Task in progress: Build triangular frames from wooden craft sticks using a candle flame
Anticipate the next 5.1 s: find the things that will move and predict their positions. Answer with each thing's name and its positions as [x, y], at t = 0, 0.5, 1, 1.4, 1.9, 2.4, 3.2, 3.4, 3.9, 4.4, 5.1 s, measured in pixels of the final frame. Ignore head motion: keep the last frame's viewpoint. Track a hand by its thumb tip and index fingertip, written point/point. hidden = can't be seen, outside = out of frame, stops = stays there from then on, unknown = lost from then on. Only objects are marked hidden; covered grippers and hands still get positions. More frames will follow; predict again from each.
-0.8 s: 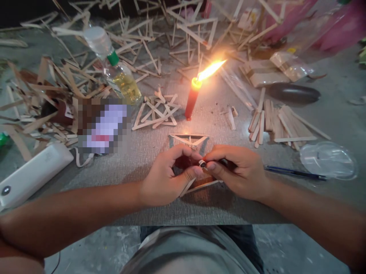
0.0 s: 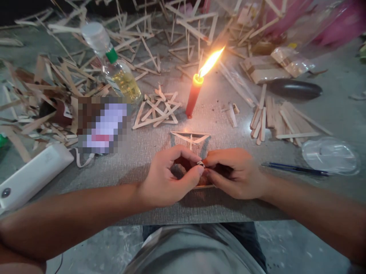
craft stick frame of joined triangles: [193, 158] [193, 159] [195, 160] [196, 161] [195, 163] [196, 165] [198, 150] [196, 146] [198, 153] [202, 154] [200, 157]
left hand: [201, 169]/[201, 165] [202, 167]/[196, 166] [202, 166]/[201, 165] [201, 164]/[205, 162] [204, 169]/[201, 167] [180, 156]/[179, 150] [178, 137]/[193, 127] [176, 137]/[195, 128] [182, 149]/[207, 145] [179, 150]/[208, 148] [181, 154]/[206, 152]
right hand: [204, 170]/[206, 176] [201, 171]/[203, 177] [203, 172]/[209, 178] [204, 168]/[209, 175] [203, 174]/[211, 179] [208, 174]/[208, 178] [220, 175]/[215, 179] [213, 174]/[211, 178] [203, 200]/[202, 185] [212, 214]/[207, 214] [264, 213]/[251, 206]

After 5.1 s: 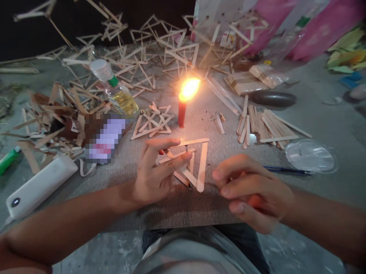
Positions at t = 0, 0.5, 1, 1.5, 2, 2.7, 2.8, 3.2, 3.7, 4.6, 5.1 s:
craft stick frame of joined triangles: [188, 161] [187, 162] [195, 158] [191, 162] [188, 160] [191, 163] [193, 164] [193, 167] [191, 166] [186, 162] [181, 156]
short translucent glue stick: [220, 124] [220, 124] [220, 124] [220, 124] [220, 124] [220, 124] [220, 124] [220, 124] [220, 124] [221, 99] [222, 77]
left hand: [172, 160]/[191, 157] [175, 165]/[193, 162] [176, 167]/[192, 161] [194, 177]/[188, 168] [192, 165]/[186, 169] [198, 172]/[191, 170] [196, 171]/[193, 170] [198, 174]/[194, 173] [198, 175]/[191, 172] [194, 169]/[186, 166] [188, 159]/[182, 162]
right hand: [234, 205]/[224, 199] [189, 183]/[200, 178] [196, 171]/[199, 175] [194, 172]/[197, 179] [195, 170]/[195, 175] [197, 172]/[201, 179] [197, 173]/[201, 178] [194, 173]/[199, 177] [205, 159]/[207, 160] [233, 116]/[230, 121] [242, 71]/[243, 73]

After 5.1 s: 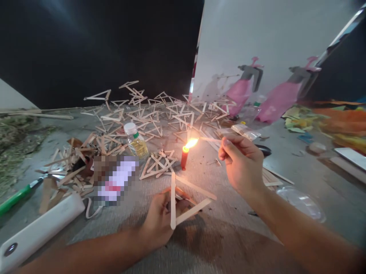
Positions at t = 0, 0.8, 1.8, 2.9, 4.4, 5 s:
craft stick frame of joined triangles: [186, 199] [187, 203] [189, 203] [188, 203] [189, 207] [187, 201]
short translucent glue stick: [213, 142] [204, 148] [204, 148] [205, 148] stops
right hand: [224, 142]/[225, 143] [213, 153]/[212, 149] stops

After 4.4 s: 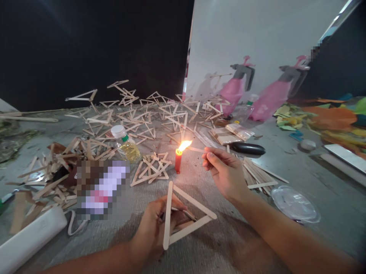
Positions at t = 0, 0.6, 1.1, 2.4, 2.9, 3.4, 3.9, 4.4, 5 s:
short translucent glue stick: [200, 151] [202, 151] [202, 152] [204, 150] [220, 192] [218, 198] stops
left hand: [190, 216]/[183, 212] [185, 211]/[183, 211] [185, 211]/[184, 211] [184, 212]/[183, 211] [186, 210]/[184, 211] [187, 212]/[185, 213] [188, 212]/[186, 211] [189, 211]/[186, 213] [186, 209]/[184, 211]
right hand: [207, 154]/[206, 149] [208, 154]/[208, 150] [208, 154]/[207, 150] [217, 150]/[215, 149] [224, 168]/[227, 180] [215, 175]/[224, 188] [214, 176]/[223, 187] [217, 180]/[223, 187] [224, 187]/[224, 191]

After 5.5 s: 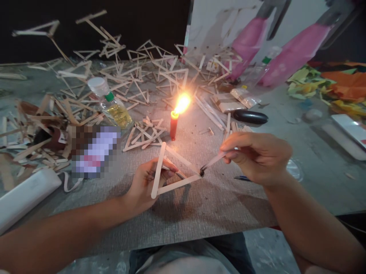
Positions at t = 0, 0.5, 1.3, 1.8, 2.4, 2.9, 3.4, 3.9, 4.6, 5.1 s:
craft stick frame of joined triangles: [173, 173] [172, 173] [172, 172] [172, 173] [173, 171] [171, 171] [160, 162] [168, 165] [170, 167] [171, 168]
short translucent glue stick: [214, 160] [211, 159] [209, 156] [208, 144] [210, 132] [210, 132] [210, 136] stops
left hand: [178, 170]/[176, 173] [179, 173]/[176, 173] [179, 177]/[175, 175] [179, 175]/[175, 176] [182, 176]/[176, 175] [179, 175]/[175, 174] [168, 164]/[167, 165] [173, 167]/[169, 168] [177, 176]/[171, 170] [179, 175]/[173, 172]
right hand: [223, 153]/[220, 151] [221, 153]/[219, 150] [218, 152]/[217, 153] [220, 146]/[222, 144] [211, 138]/[214, 139] [208, 136]/[214, 141] [188, 185]/[188, 179] [203, 182]/[204, 186] [224, 183]/[230, 187] [227, 174]/[227, 180]

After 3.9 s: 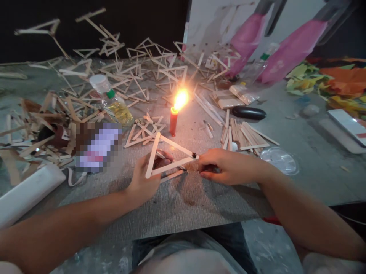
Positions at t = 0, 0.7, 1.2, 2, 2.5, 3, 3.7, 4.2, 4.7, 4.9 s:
left hand: [173, 160]/[170, 162] [177, 169]/[171, 164] [179, 168]/[174, 165] [179, 165]/[175, 165] [180, 169]/[175, 165] [178, 170]/[174, 163] [181, 163]/[177, 164] [178, 161]/[174, 165] stops
right hand: [203, 175]/[204, 179] [222, 174]/[228, 178] [225, 164]/[224, 170] [198, 160]/[194, 160] [200, 154]/[197, 153] [202, 148]/[197, 146] [193, 150]/[188, 148] [197, 155]/[193, 158] [197, 171]/[194, 164] [195, 170]/[195, 167]

